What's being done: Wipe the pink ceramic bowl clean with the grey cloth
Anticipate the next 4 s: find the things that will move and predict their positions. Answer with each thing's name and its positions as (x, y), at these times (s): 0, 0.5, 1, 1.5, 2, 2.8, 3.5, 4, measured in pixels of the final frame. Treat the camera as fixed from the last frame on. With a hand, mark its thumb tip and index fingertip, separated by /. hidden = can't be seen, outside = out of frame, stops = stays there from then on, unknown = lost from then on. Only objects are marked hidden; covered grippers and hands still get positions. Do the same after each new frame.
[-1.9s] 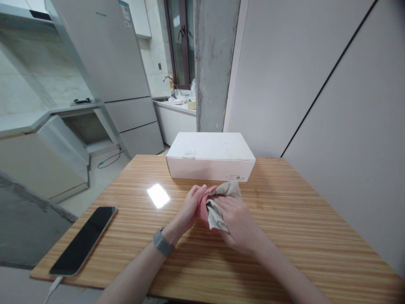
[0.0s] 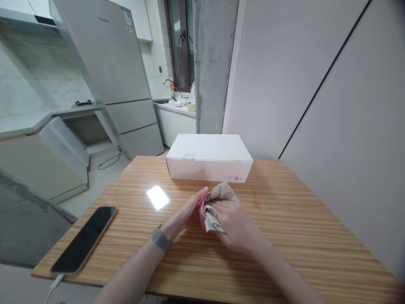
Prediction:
grey cloth: (220, 203) (224, 198) (221, 204) (224, 194) (214, 205) (215, 205) (217, 205) (222, 198)
left hand: (208, 189)/(218, 199) (214, 194)/(221, 188) (212, 192)/(219, 203) unknown
right hand: (211, 225)/(206, 220) (213, 213)/(210, 209) (210, 226)/(211, 226) (214, 215)/(208, 207) (205, 227)/(199, 219) (206, 226)/(199, 215) (207, 229)/(201, 217) (211, 215)/(206, 200)

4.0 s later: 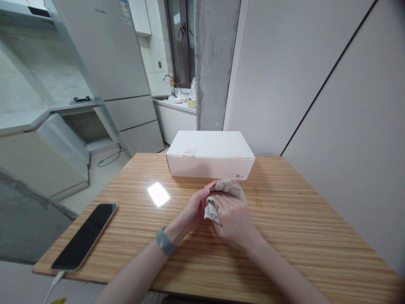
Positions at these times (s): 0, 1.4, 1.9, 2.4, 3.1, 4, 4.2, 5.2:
pink ceramic bowl: (211, 201) (212, 205) (211, 203) (209, 206) (206, 209) (212, 208) (213, 206) (215, 199)
grey cloth: (223, 196) (223, 197) (223, 196) (221, 198) (217, 205) (222, 201) (226, 193) (227, 194)
left hand: (211, 190)/(219, 183) (212, 190)/(217, 193) (208, 183)/(222, 190) unknown
right hand: (213, 213)/(207, 198) (213, 216)/(208, 211) (215, 216)/(209, 211) (211, 218)/(205, 209) (209, 227)/(203, 217) (212, 221)/(209, 214) (215, 211)/(209, 199) (218, 212)/(212, 204)

